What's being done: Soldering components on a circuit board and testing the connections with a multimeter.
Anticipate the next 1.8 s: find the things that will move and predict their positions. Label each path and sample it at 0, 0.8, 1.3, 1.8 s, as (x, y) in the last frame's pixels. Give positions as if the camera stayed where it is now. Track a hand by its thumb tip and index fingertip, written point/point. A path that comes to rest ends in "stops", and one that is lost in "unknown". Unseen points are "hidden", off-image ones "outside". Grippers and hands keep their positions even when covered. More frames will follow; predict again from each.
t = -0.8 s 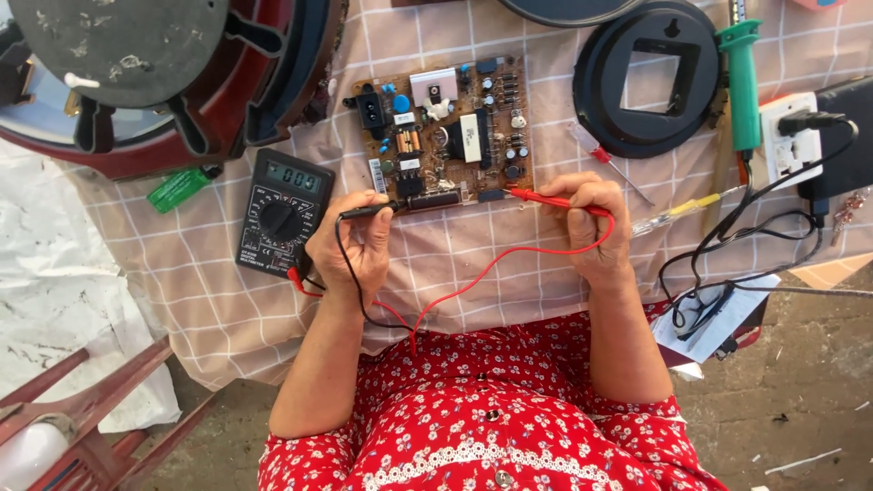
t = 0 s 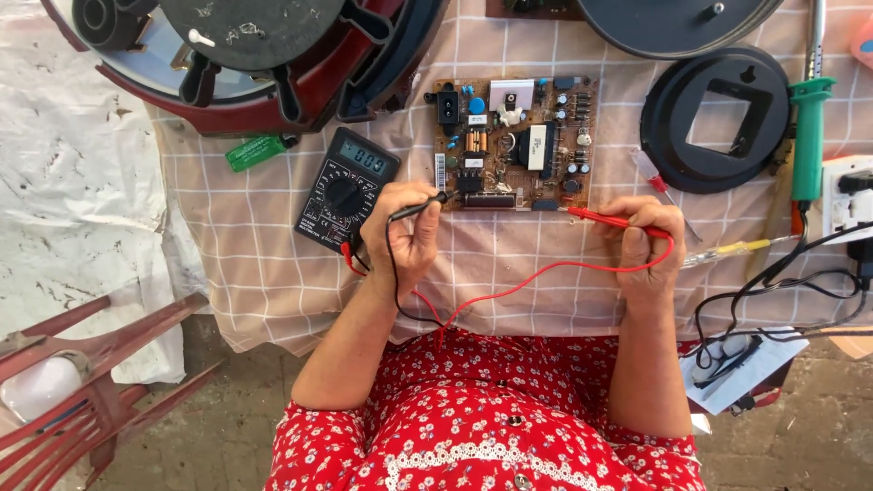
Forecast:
black multimeter probe: (416, 207) (447, 195) (438, 200) (407, 201)
left hand: (436, 201)/(428, 200) (464, 194)/(456, 189) (459, 194)/(450, 194) (424, 192)/(415, 194)

